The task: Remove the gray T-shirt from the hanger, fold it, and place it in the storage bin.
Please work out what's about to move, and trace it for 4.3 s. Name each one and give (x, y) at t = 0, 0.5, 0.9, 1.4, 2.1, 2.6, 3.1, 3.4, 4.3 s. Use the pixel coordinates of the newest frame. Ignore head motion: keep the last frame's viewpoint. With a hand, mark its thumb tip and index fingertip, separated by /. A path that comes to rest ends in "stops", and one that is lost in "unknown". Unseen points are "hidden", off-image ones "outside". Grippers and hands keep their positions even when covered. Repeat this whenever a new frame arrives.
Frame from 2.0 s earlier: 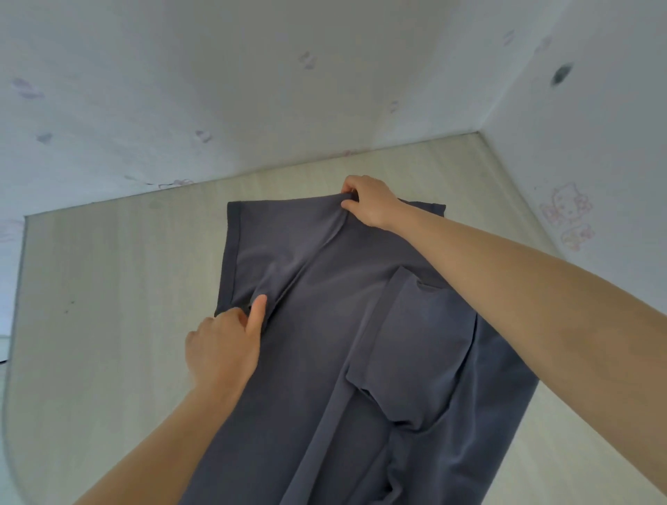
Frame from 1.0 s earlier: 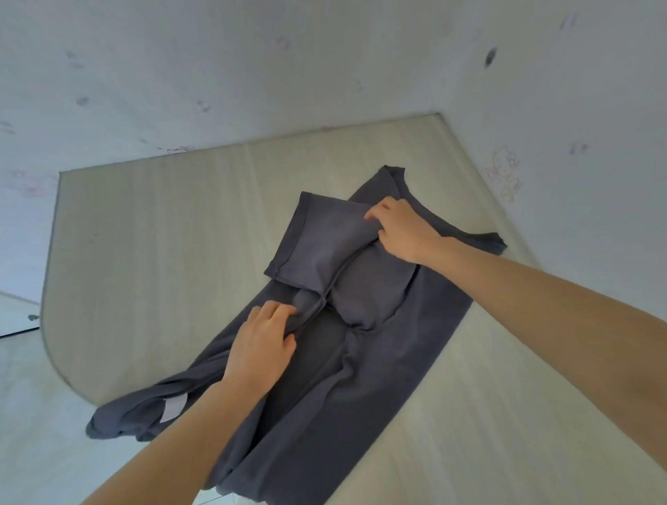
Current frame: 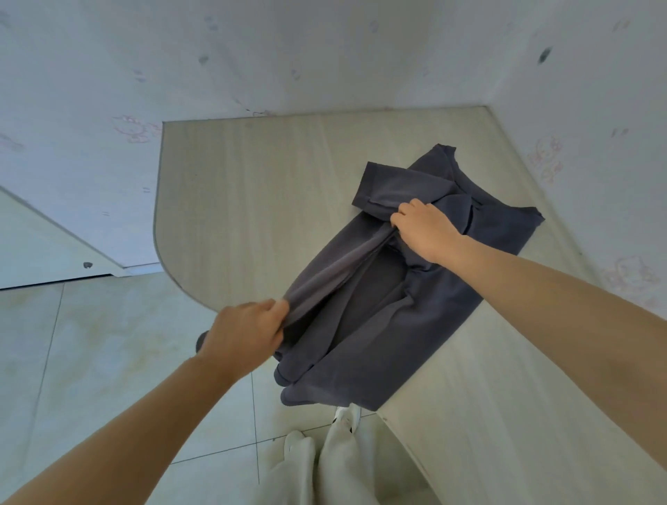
gray T-shirt: (380, 283) (392, 284) (408, 279) (409, 273) (405, 277) (391, 280) (387, 287) (388, 290) (357, 348)
left hand: (276, 332)/(269, 325) (338, 298)/(333, 306) (388, 232)/(377, 233) (411, 227)/(400, 213) (355, 267)/(361, 263) (286, 315)/(280, 311) (266, 339)/(245, 352) (269, 358)/(262, 364) (220, 413)/(238, 368)
right hand: (406, 226)/(397, 221) (428, 234)/(416, 233) (437, 171)/(436, 171) (455, 170)/(447, 179) (483, 248)/(490, 236) (415, 377)/(424, 367) (355, 426)/(372, 419) (338, 409)/(349, 395) (338, 496)/(350, 489)

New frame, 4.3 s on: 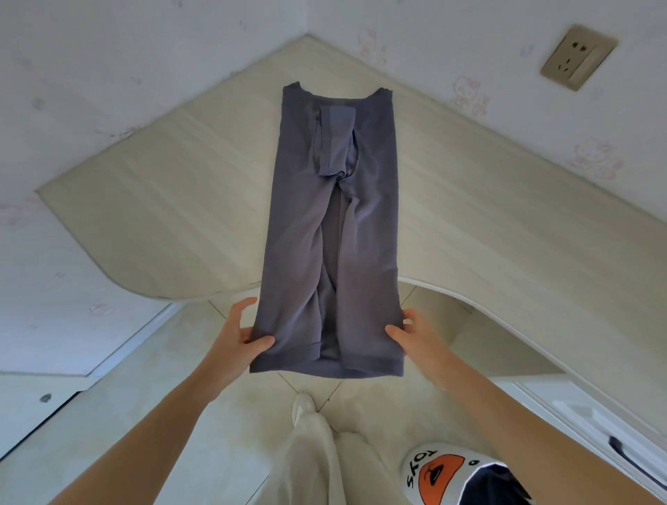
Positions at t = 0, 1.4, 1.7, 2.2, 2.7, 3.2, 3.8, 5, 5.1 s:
gray T-shirt: (333, 229) (334, 168) (337, 173) (340, 176) (342, 174) (339, 156) (339, 169) (428, 263) (456, 302)
left hand: (273, 337)/(262, 303) (280, 223)/(274, 227) (277, 240)/(272, 223) (270, 243)/(278, 232) (265, 191)/(272, 189) (273, 99)/(277, 109) (283, 119)/(274, 125) (380, 213)/(386, 213) (405, 245)/(412, 246)
right hand: (386, 327)/(391, 320) (399, 214)/(397, 220) (394, 231)/(413, 222) (421, 242)/(409, 231) (444, 194)/(438, 185) (404, 97)/(401, 109) (399, 125)/(405, 136) (503, 264)/(496, 264) (539, 312)/(529, 309)

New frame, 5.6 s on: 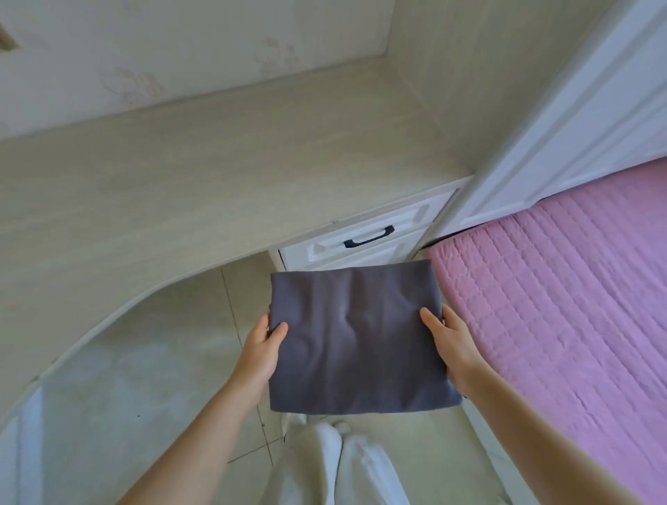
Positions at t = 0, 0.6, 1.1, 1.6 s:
gray T-shirt: (360, 338) (410, 346) (405, 347) (398, 351)
left hand: (284, 324)/(290, 316) (368, 324)/(368, 316) (364, 326)/(362, 315) (362, 339)/(354, 330)
right hand: (421, 308)/(414, 308) (453, 344)/(449, 343) (445, 347)/(446, 344) (439, 350)/(439, 348)

